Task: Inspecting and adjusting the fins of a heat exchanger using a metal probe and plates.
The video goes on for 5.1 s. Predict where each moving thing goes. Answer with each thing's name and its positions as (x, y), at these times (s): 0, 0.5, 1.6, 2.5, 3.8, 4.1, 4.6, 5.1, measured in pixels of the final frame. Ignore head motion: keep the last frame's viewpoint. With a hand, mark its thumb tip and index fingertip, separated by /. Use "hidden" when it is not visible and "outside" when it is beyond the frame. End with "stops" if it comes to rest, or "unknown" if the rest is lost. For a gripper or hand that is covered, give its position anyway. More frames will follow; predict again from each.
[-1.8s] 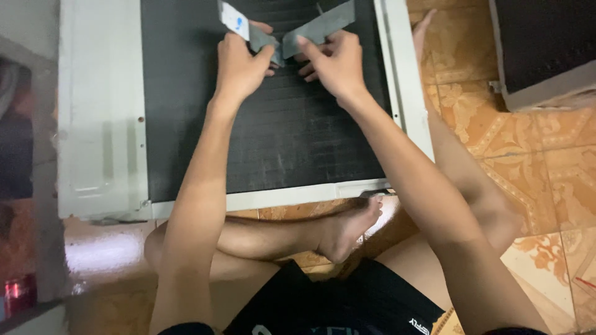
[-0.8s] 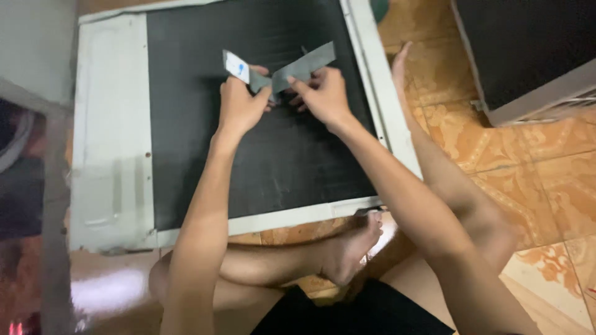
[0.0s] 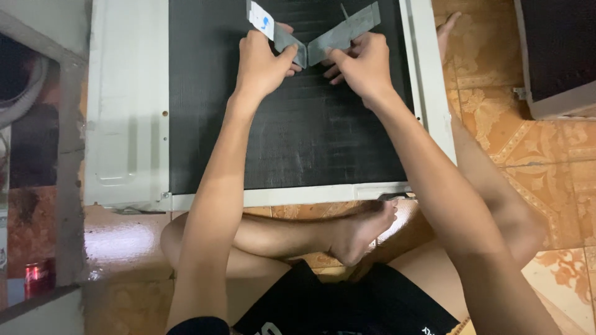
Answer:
plain grey metal plate: (344, 33) (343, 35) (341, 34) (340, 34) (343, 30) (344, 33) (365, 18) (349, 30)
left hand: (292, 44)/(291, 28) (291, 44)/(289, 31) (292, 45)/(287, 30) (292, 45)/(287, 32) (292, 46)/(289, 34) (294, 45)/(290, 32) (293, 34)/(277, 18) (293, 44)/(286, 28)
right hand: (330, 49)/(330, 50) (330, 49)/(329, 50) (326, 51)/(326, 51) (326, 50)/(326, 50) (333, 46)/(332, 47) (332, 47)/(332, 48) (344, 28)/(349, 32) (334, 43)/(340, 44)

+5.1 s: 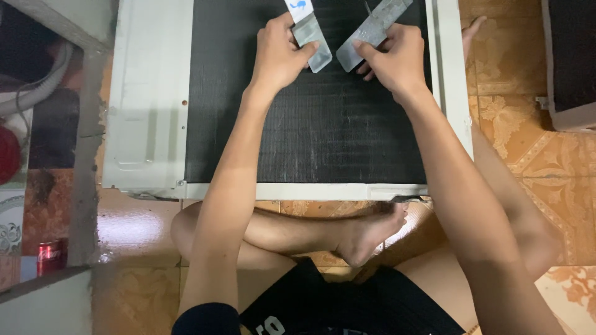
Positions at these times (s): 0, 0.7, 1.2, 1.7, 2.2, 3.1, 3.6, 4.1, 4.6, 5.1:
metal plate with white and blue label: (307, 31) (306, 30) (308, 30) (300, 27) (304, 26) (306, 30) (313, 29) (319, 10) (292, 10) (296, 24)
plain grey metal plate: (374, 30) (375, 30) (376, 30) (384, 24) (374, 31) (381, 29) (383, 28) (355, 38) (387, 15) (406, 6)
left hand: (316, 40)/(310, 24) (315, 40)/(307, 25) (319, 44)/(313, 29) (311, 42)/(304, 26) (313, 40)/(307, 23) (314, 41)/(307, 22) (322, 48)/(316, 29) (332, 32)/(334, 23) (306, 15)/outside outside/(291, 4)
right hand: (358, 42)/(364, 43) (359, 42)/(365, 45) (361, 42)/(365, 45) (369, 38)/(373, 36) (364, 47)/(368, 44) (366, 43)/(372, 42) (367, 43)/(374, 44) (358, 32)/(358, 50) (379, 13)/(379, 40) outside/(404, 29)

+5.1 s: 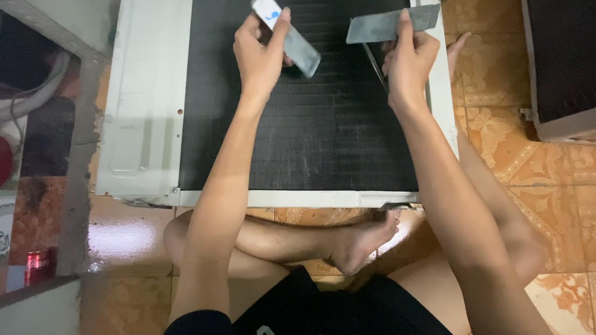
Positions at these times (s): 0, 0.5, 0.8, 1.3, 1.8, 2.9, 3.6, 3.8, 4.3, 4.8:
metal plate with white and blue label: (289, 39) (295, 8) (291, 17) (306, 35) (296, 33) (291, 28) stops
plain grey metal plate: (392, 24) (394, 15) (402, 14) (390, 20) (358, 21) (290, 36) (297, 40) (301, 40) (299, 40) (320, 55)
thin metal probe: (372, 61) (372, 61) (372, 61) (372, 61) hidden (363, 50) (334, 48) stops
left hand: (286, 16)/(284, 20) (263, 13)/(277, 4) (289, 28)/(279, 7) (304, 47)/(297, 32) (310, 36)/(298, 27) (291, 16)/(301, 13) (293, 18)/(306, 32) (291, 15)/(309, 26) (293, 15)/(308, 29) (324, 38)/(331, 47)
right hand: (404, 15)/(391, 45) (407, 22)/(397, 19) (409, 21)/(408, 14) (388, 25)/(392, 26) (360, 39)/outside (366, 56)/(373, 52) (340, 54)/(345, 49) (341, 52)/(345, 48) (340, 53)/(344, 50) (340, 50)/(352, 30)

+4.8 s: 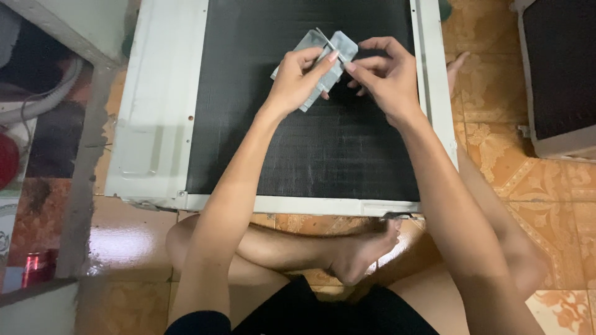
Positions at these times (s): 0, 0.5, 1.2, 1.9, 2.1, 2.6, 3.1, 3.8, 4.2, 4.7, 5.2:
metal plate with white and blue label: (304, 47) (304, 47) (304, 47) (304, 47) (304, 47) (304, 47) (304, 47) (304, 47) (304, 47) (304, 47) (295, 59)
plain grey metal plate: (329, 71) (329, 77) (326, 76) (342, 54) (359, 36) (424, 13) (432, 10) (423, 9) (444, 12) (400, 51) (393, 52)
thin metal probe: (345, 61) (353, 76) (348, 73) (344, 54) (355, 47) (356, 45) (252, 7) (201, 23) (175, 31) (189, 40) (189, 40)
left hand: (333, 56)/(339, 64) (332, 55)/(335, 61) (322, 42)/(328, 52) (301, 30)/(310, 37) (310, 38)/(317, 44) (310, 41)/(316, 45) (251, 21)/(262, 17) (214, 31)/(220, 22) (187, 37)/(203, 36) (258, 21)/(255, 20) (300, 76)/(277, 67)
right hand: (348, 67)/(359, 49) (354, 60)/(352, 63) (355, 60)/(353, 62) (378, 46)/(372, 46) (397, 34)/(387, 37) (440, 28)/(431, 25) (420, 32)/(425, 15) (411, 34)/(416, 16) (409, 34)/(410, 23) (382, 41)/(382, 58) (377, 52)/(374, 59)

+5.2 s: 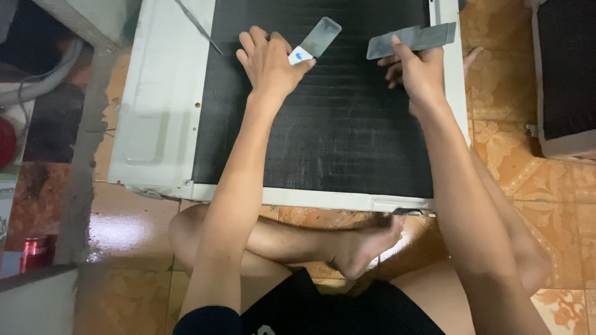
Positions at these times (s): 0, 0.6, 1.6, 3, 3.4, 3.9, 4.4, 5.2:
metal plate with white and blue label: (314, 44) (304, 27) (294, 21) (319, 22) (328, 22) (338, 29) (342, 26) (353, 52)
plain grey metal plate: (412, 41) (415, 38) (430, 36) (411, 24) (405, 27) (398, 31) (399, 30) (410, 48)
left hand: (311, 64)/(288, 53) (285, 10)/(276, 1) (320, 27)/(311, 5) (330, 38)/(329, 38) (330, 38)/(332, 39) (333, 37)/(338, 40) (333, 39)/(334, 42) (325, 47)/(326, 56)
right hand: (395, 41)/(390, 48) (405, 35)/(406, 46) (425, 35)/(425, 32) (418, 28)/(404, 41) (410, 27)/(399, 42) (402, 31)/(393, 47) (400, 29)/(391, 45) (421, 48)/(403, 58)

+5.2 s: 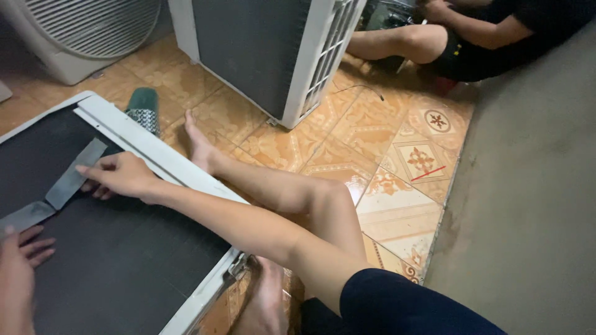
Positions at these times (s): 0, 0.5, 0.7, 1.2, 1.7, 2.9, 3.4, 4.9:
metal plate with white and blue label: (17, 221) outside outside outside outside outside outside outside
plain grey metal plate: (76, 173) (31, 187) (53, 188) (42, 189) (36, 203) (41, 175) (45, 156) (50, 148)
left hand: (12, 228)/(32, 228) outside (11, 236)/(21, 234) outside/(1, 231) outside outside outside outside
right hand: (81, 168)/(85, 180) (27, 185)/(54, 205) (60, 186)/(72, 201) (46, 189)/(61, 203) (36, 194)/(51, 207) (42, 174)/(52, 173) (48, 155)/(62, 161) (50, 154)/(62, 149)

